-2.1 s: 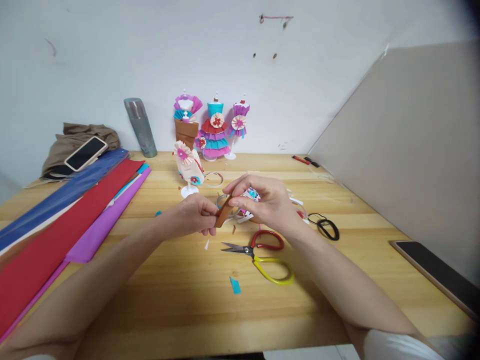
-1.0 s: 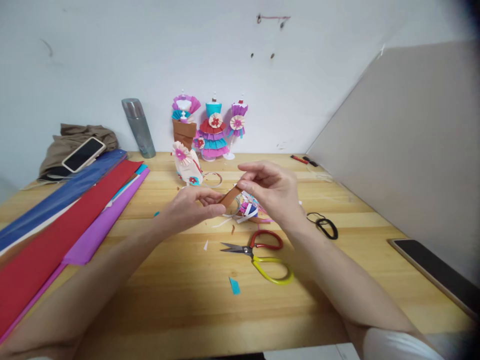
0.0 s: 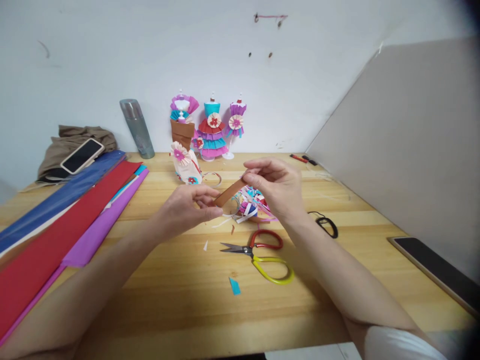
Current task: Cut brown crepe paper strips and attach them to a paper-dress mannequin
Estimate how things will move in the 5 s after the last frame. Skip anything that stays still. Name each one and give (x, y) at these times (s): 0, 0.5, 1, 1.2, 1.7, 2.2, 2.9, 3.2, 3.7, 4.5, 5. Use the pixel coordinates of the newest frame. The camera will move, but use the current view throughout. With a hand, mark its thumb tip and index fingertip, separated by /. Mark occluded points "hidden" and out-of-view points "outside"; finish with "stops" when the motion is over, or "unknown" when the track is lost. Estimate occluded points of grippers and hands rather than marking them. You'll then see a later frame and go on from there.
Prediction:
brown crepe paper strip: (229, 193) (231, 195) (228, 188) (227, 187) (224, 193) (230, 181) (217, 197) (213, 201) (209, 196) (214, 193) (216, 195)
left hand: (224, 211)/(222, 199) (222, 205)/(219, 213) (218, 200)/(213, 209) (216, 199)/(212, 207) (220, 205)/(218, 204) (209, 188)/(203, 186) (209, 176)/(211, 189) (212, 185)/(213, 198) (206, 178)/(206, 189) (205, 175)/(211, 184) (216, 189)/(212, 196)
right hand: (239, 175)/(243, 168) (235, 194)/(232, 181) (232, 209)/(227, 168) (228, 199)/(229, 168) (231, 187)/(236, 188) (247, 182)/(244, 183) (235, 211)/(223, 211) (226, 216)/(218, 214) (227, 215)/(217, 213) (221, 197)/(228, 208) (223, 196)/(229, 208)

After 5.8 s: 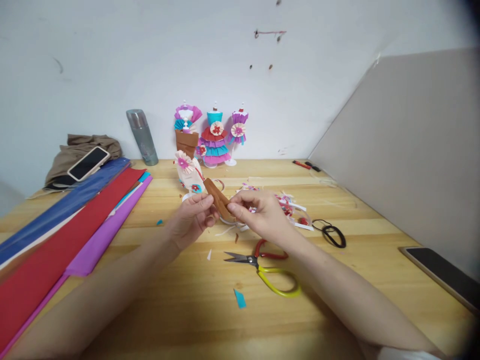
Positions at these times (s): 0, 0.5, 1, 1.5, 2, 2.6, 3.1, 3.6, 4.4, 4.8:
brown crepe paper strip: (220, 200) (217, 197) (215, 197) (213, 198) (217, 201) (221, 212) (221, 207) stops
left hand: (218, 198)/(218, 202) (219, 199)/(216, 205) (214, 195)/(217, 193) (210, 190)/(207, 188) (219, 195)/(218, 200) (229, 207)/(220, 212) (228, 206)/(229, 198) (226, 208)/(226, 191) (222, 205)/(219, 202) (225, 210)/(220, 207)
right hand: (229, 205)/(232, 217) (224, 213)/(233, 222) (227, 214)/(229, 224) (226, 213)/(230, 223) (220, 211)/(222, 210) (229, 204)/(221, 203) (231, 193)/(238, 213) (221, 207)/(221, 211) (220, 213)/(228, 221) (218, 213)/(232, 221)

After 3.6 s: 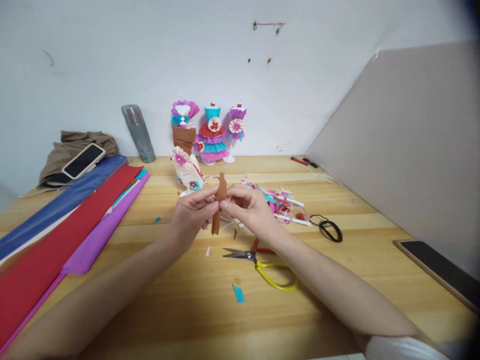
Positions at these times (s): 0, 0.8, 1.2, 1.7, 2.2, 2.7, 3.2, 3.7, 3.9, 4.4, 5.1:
brown crepe paper strip: (220, 200) (220, 200) (220, 202) (212, 196) (221, 206) (226, 204) (217, 208) (215, 211) (214, 208) (222, 211) (219, 213)
left hand: (224, 204)/(224, 188) (220, 202)/(217, 199) (223, 206)/(218, 204) (217, 198)/(209, 198) (226, 208)/(219, 207) (227, 210)/(221, 215) (220, 204)/(214, 214) (215, 198)/(212, 208) (218, 201)/(215, 209) (229, 208)/(220, 217) (225, 201)/(220, 208)
right hand: (219, 204)/(219, 207) (218, 210)/(226, 218) (216, 209)/(230, 218) (216, 213)/(221, 219) (220, 203)/(227, 199) (226, 195)/(235, 197) (225, 208)/(224, 212) (222, 211)/(215, 216) (226, 203)/(227, 208) (245, 193)/(240, 186) (230, 200)/(227, 206)

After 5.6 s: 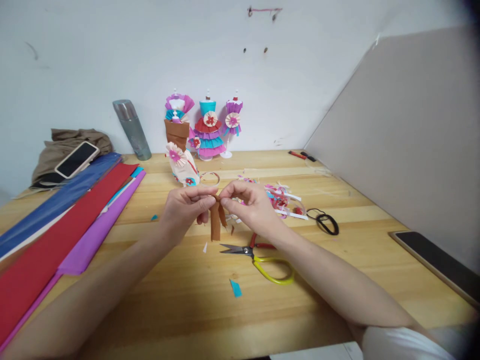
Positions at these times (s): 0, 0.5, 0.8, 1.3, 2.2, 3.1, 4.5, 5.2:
brown crepe paper strip: (217, 213) (217, 209) (211, 206) (208, 201) (209, 203) (207, 198) (209, 196) (215, 203)
left hand: (218, 200)/(219, 194) (212, 192)/(210, 194) (208, 189)/(206, 194) (204, 187)/(201, 190) (204, 185)/(201, 189) (205, 190)/(201, 190) (206, 187)/(205, 188) (218, 197)/(209, 207)
right hand: (222, 199)/(222, 205) (219, 193)/(223, 207) (209, 205)/(216, 212) unknown

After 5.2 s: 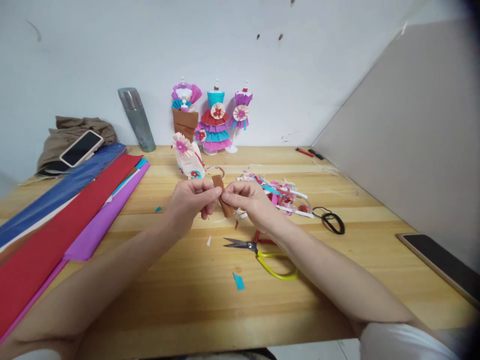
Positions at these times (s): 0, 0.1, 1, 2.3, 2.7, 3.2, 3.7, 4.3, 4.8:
brown crepe paper strip: (223, 196) (224, 196) (230, 198) (227, 198) (238, 190) (227, 204) (213, 178) (222, 166) (232, 154)
scissors with red and yellow handles: (258, 249) (258, 249) (258, 249) (258, 249) (258, 249) (258, 249) (259, 249) (278, 215) (271, 200)
left hand: (226, 189)/(216, 200) (226, 190)/(216, 202) (227, 193)/(223, 209) (228, 207)/(223, 210) (220, 223)/(218, 225) (230, 211)/(219, 214) (223, 185)/(215, 191) (234, 170)/(226, 175) (240, 155)/(235, 163)
right hand: (219, 193)/(226, 203) (221, 191)/(226, 198) (236, 178)/(240, 184) (236, 177)/(232, 184) (240, 175)/(244, 182) (229, 186)/(235, 194) (274, 253)/(249, 241) (286, 233)/(275, 218) unknown

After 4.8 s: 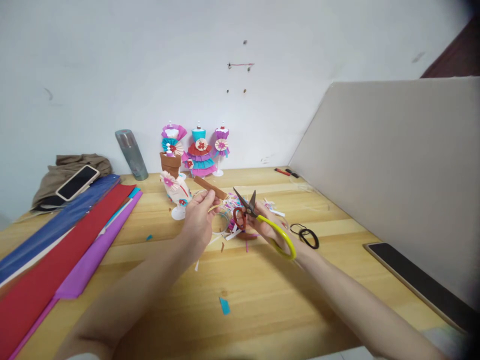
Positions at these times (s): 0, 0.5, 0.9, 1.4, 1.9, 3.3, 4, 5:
brown crepe paper strip: (211, 188) (211, 188) (211, 189) (210, 190) (210, 190) (219, 196) stops
scissors with red and yellow handles: (244, 225) (235, 213) (234, 215) stops
left hand: (218, 189)/(214, 194) (218, 189)/(215, 195) (219, 190)/(214, 196) (218, 192)/(215, 197) (217, 192)/(215, 197) (226, 200)/(224, 207) (227, 200)/(222, 208) (219, 189)/(218, 197)

